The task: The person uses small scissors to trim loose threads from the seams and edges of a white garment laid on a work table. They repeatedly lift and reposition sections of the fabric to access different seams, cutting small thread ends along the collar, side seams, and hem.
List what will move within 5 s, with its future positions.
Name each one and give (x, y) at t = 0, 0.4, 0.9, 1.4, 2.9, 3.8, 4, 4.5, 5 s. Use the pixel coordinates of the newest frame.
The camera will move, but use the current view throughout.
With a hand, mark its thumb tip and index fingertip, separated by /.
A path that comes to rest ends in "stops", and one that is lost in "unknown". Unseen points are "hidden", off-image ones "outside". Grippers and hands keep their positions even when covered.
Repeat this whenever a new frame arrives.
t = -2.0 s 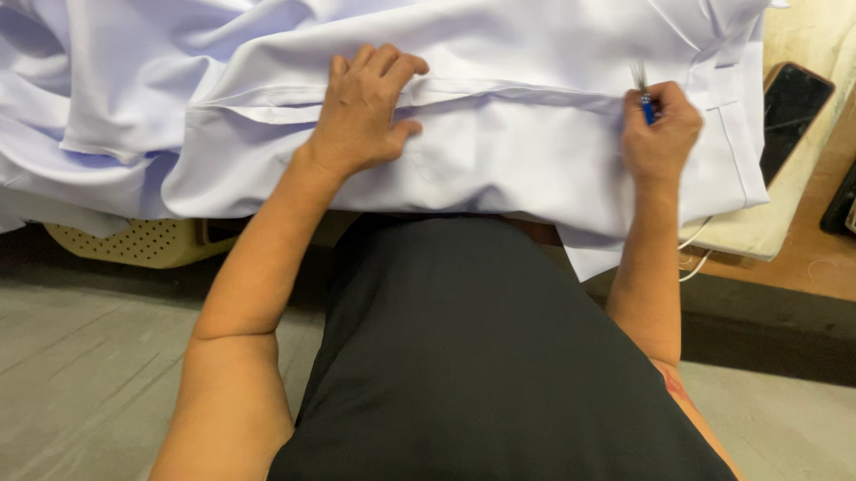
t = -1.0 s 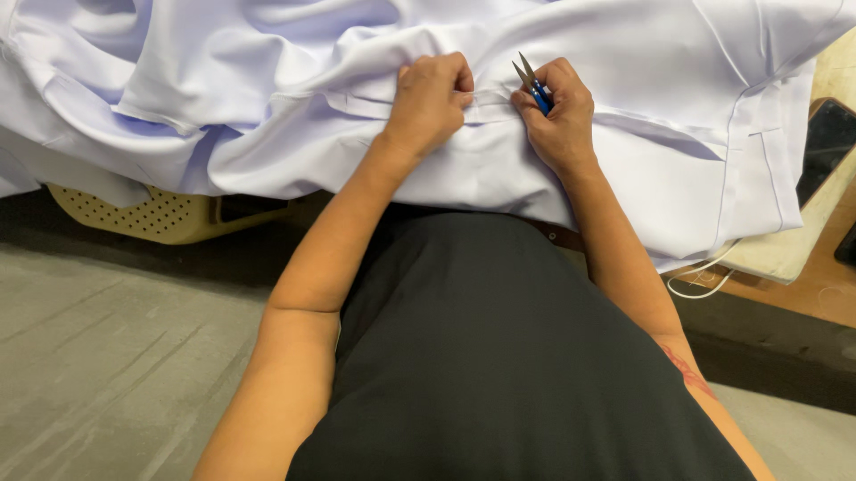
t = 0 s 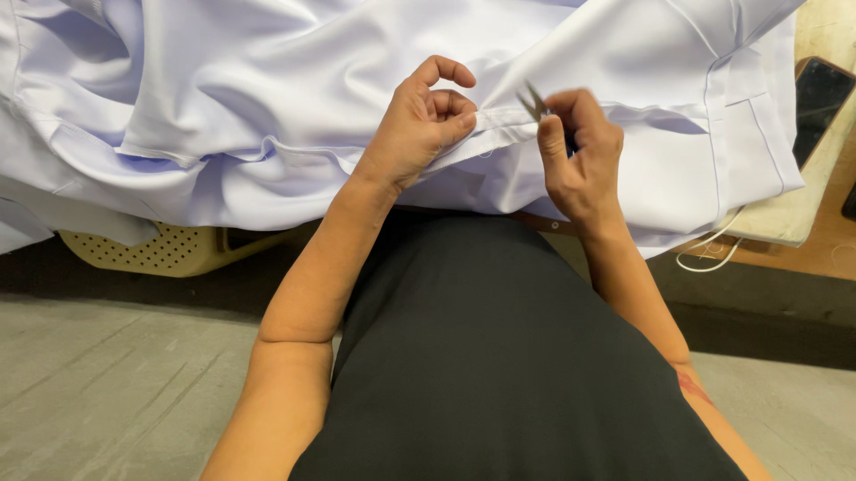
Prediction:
blue-handled thread snips: (540, 110) (520, 143) (512, 133) (518, 127) (529, 135) (523, 132) (520, 131) (534, 131) (521, 134)
right hand: (530, 115)/(541, 122) (509, 136)/(523, 150) (509, 132)/(518, 150) (516, 130)/(522, 146) (516, 129)/(530, 140) (515, 136)/(525, 146) (516, 135)/(524, 146) (513, 132)/(533, 128) (512, 135)/(523, 140)

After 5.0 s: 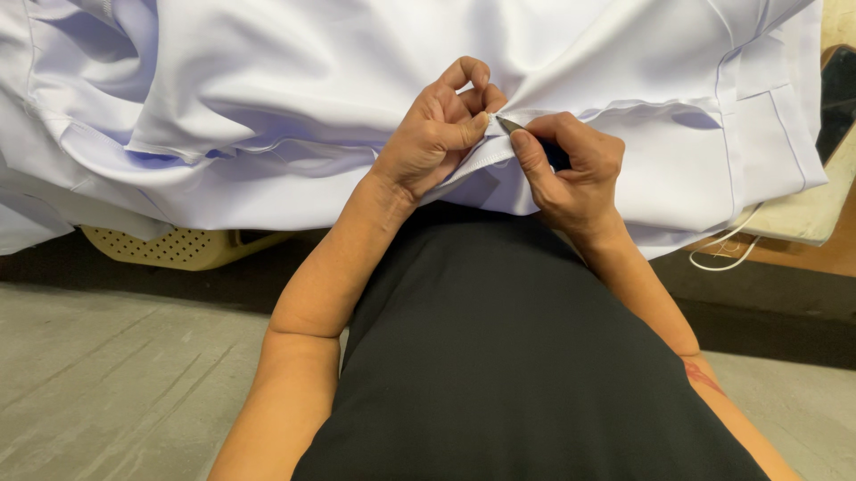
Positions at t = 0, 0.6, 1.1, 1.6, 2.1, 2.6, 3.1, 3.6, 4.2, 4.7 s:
blue-handled thread snips: (523, 132) (604, 29) (536, 134) (548, 129) (543, 138) (593, 122) (545, 108) (599, 117) (593, 98) (553, 150)
left hand: (491, 121)/(482, 85) (493, 120)/(480, 86) (495, 117)/(485, 83) (495, 114)/(484, 82) (495, 114)/(484, 83) (494, 114)/(483, 85) (512, 121)/(509, 95) (487, 109)/(494, 111) (488, 109)/(507, 102) (495, 107)/(518, 97)
right hand: (515, 133)/(525, 139) (569, 18)/(574, 27) (518, 132)/(531, 137) (524, 132)/(536, 135) (526, 137)/(546, 143) (559, 103)/(566, 118) (533, 107)/(534, 106) (561, 101)/(572, 102) (552, 97)/(560, 107) (533, 146)/(550, 155)

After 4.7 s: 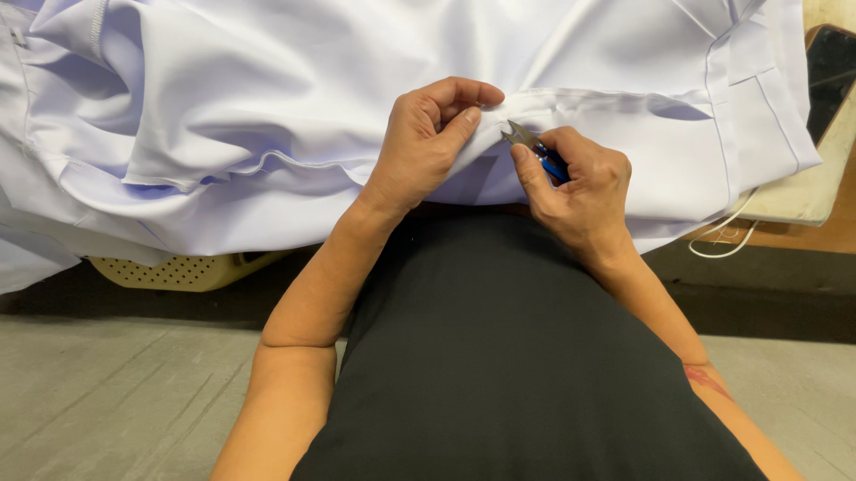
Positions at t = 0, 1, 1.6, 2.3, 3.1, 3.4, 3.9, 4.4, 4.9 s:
blue-handled thread snips: (538, 148) (575, 117) (541, 149) (542, 136) (680, 141) (686, 95) (650, 87) (503, 131) (553, 113)
white garment: (490, 123) (490, 128) (499, 127) (493, 130) (499, 127) (460, 126) (482, 118) (490, 102) (490, 113)
left hand: (476, 110)/(498, 98) (481, 109)/(502, 99) (490, 115)/(508, 103) (475, 120)/(503, 113) (369, 142)/(396, 123) (330, 138)/(336, 129) (449, 109)/(450, 92) (471, 123)/(472, 82) (468, 117)/(469, 108)
right hand: (517, 146)/(535, 154) (566, 134)/(566, 141) (524, 144)/(539, 154) (541, 133)/(544, 152) (660, 116)/(659, 130) (672, 77)/(670, 99) (633, 64)/(640, 84) (499, 132)/(495, 120) (548, 120)/(554, 130)

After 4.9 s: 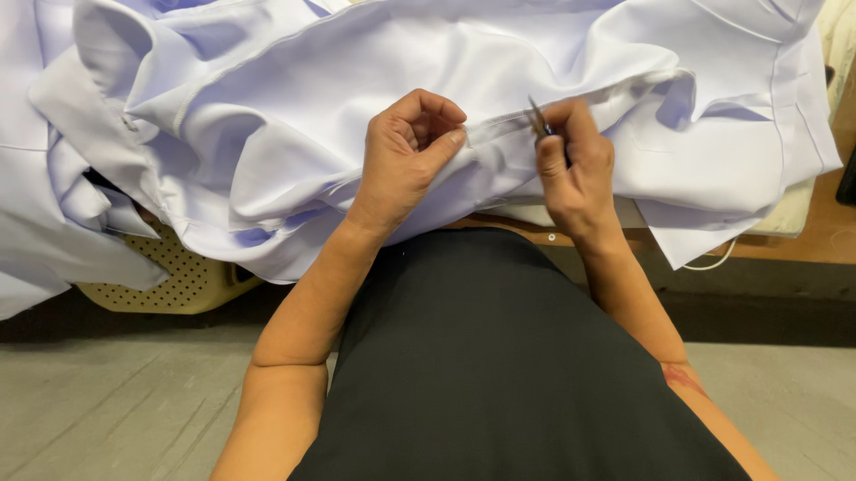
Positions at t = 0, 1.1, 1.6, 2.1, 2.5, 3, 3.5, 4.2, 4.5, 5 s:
blue-handled thread snips: (543, 126) (567, 144) (640, 85) (662, 81) (695, 26) hidden hidden (441, 126) (415, 159) (397, 159)
white garment: (481, 127) (481, 125) (433, 129) (470, 125) (436, 125) hidden hidden (401, 102) stops
left hand: (460, 131)/(461, 122) (449, 131)/(466, 126) (537, 120)/(565, 102) (515, 24)/(524, 37) (248, 251)/(163, 192) unknown
right hand: (538, 133)/(544, 141) (543, 133)/(556, 136) (610, 87)/(610, 104) (631, 86)/(622, 95) (660, 36)/(661, 48) unknown

